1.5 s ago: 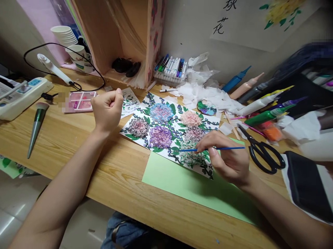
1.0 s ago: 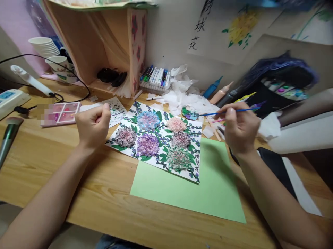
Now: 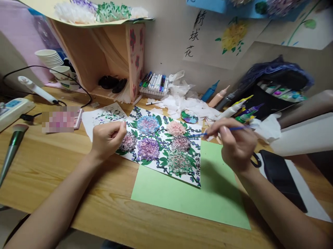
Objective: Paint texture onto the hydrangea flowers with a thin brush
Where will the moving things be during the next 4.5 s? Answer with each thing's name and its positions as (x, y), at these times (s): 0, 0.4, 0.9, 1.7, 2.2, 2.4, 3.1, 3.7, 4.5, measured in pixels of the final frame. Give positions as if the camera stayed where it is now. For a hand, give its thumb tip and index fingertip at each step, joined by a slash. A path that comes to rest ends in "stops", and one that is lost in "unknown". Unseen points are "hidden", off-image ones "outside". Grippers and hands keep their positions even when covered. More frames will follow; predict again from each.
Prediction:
thin blue paintbrush: (219, 132) (191, 168) (190, 166) (188, 166) (224, 117) (213, 117) (220, 122) (192, 139) (190, 138)
right hand: (218, 128)/(208, 134) (188, 165)/(177, 171) (187, 164)/(177, 170) (186, 165)/(176, 170) (225, 116)/(215, 121) (215, 115)/(209, 119) (219, 119)/(212, 122) (191, 140)/(186, 141) (189, 137)/(184, 140)

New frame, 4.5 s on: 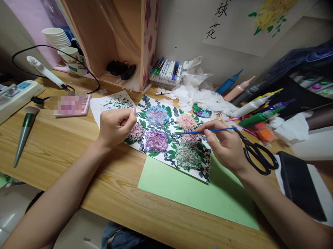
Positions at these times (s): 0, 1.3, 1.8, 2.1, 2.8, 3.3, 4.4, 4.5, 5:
thin blue paintbrush: (206, 131) (233, 109) (237, 126) (208, 137) (207, 136) (207, 134) (240, 108) (247, 106) (220, 160)
left hand: (135, 113)/(121, 128) (136, 114)/(122, 128) (136, 114)/(123, 128) (136, 114)/(123, 128) (135, 113)/(122, 128) (136, 113)/(123, 127) (143, 119)/(131, 133) (142, 118)/(130, 132) (140, 116)/(127, 130)
right hand: (205, 131)/(199, 133) (232, 108)/(226, 110) (228, 125)/(219, 125) (208, 137)/(201, 138) (206, 135)/(200, 138) (208, 134)/(201, 136) (243, 106)/(232, 107) (249, 106)/(238, 106) (206, 158)/(199, 163)

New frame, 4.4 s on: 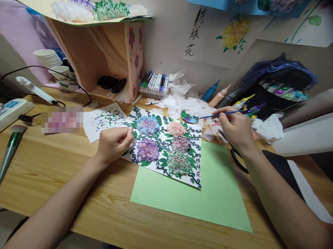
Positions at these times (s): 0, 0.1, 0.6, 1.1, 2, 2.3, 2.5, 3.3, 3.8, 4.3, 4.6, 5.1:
thin blue paintbrush: (220, 115) (225, 113) (202, 166) (193, 169) (194, 169) (233, 156) (237, 123) (219, 124) (230, 174) (210, 185) (206, 182) (208, 179)
left hand: (132, 132)/(121, 145) (131, 131)/(120, 145) (129, 129)/(117, 143) (129, 128)/(116, 144) (129, 129)/(116, 144) (126, 130)/(116, 144) (146, 155)/(137, 168) (111, 123)/(102, 143) (137, 136)/(126, 151) stops
right hand: (222, 113)/(214, 114) (226, 113)/(217, 114) (191, 165)/(184, 170) (186, 168)/(180, 172) (186, 168)/(179, 173) (220, 150)/(209, 151) (238, 124)/(223, 123) (222, 123)/(213, 124) (221, 170)/(216, 172) (198, 181)/(194, 185) (197, 179)/(191, 182) (198, 178)/(193, 179)

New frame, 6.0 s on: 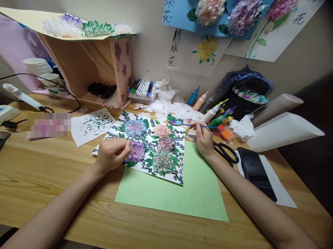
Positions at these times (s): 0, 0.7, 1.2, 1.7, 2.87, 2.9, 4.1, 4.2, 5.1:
thin blue paintbrush: (199, 126) (210, 150) (184, 176) (185, 174) (203, 130) (201, 129) (217, 168) stops
left hand: (129, 143)/(119, 156) (124, 139)/(114, 153) (126, 141)/(116, 154) (127, 141)/(116, 154) (127, 142)/(116, 155) (127, 142)/(117, 155) (169, 158)/(160, 170) (172, 158)/(163, 170) (167, 158)/(159, 171)
right hand: (198, 125)/(191, 126) (204, 147)/(196, 150) (178, 175)/(170, 178) (177, 173)/(171, 176) (201, 128)/(193, 129) (200, 128)/(193, 128) (213, 166)/(207, 170) (210, 166)/(204, 170) (210, 166)/(204, 170)

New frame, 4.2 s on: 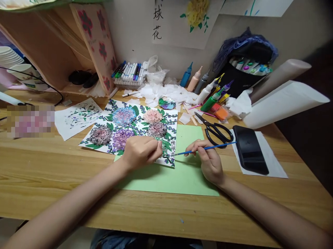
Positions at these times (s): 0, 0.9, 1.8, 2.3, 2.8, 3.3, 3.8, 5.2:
thin blue paintbrush: (205, 149) (205, 148) (193, 107) (200, 108) (210, 133) (208, 133) (212, 131) (213, 138)
right hand: (199, 147)/(193, 151) (199, 147)/(193, 151) (190, 106)/(186, 106) (198, 108)/(191, 108) (203, 132)/(199, 136) (200, 132)/(196, 136) (203, 129)/(196, 132) (202, 138)/(196, 139)

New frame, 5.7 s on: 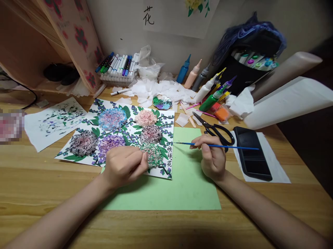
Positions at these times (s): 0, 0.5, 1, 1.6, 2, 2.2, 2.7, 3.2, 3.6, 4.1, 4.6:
thin blue paintbrush: (216, 146) (218, 141) (191, 106) (202, 110) (208, 139) (207, 141) (206, 141) (205, 139) (203, 141) (201, 141) (206, 141)
right hand: (202, 145)/(195, 146) (205, 138)/(198, 138) (183, 105)/(177, 106) (196, 109)/(191, 110) (194, 140)/(189, 144) (190, 141)/(185, 146) (189, 141)/(184, 146) (190, 141)/(185, 146) (189, 141)/(183, 145) (186, 142)/(181, 146) (190, 137)/(184, 141)

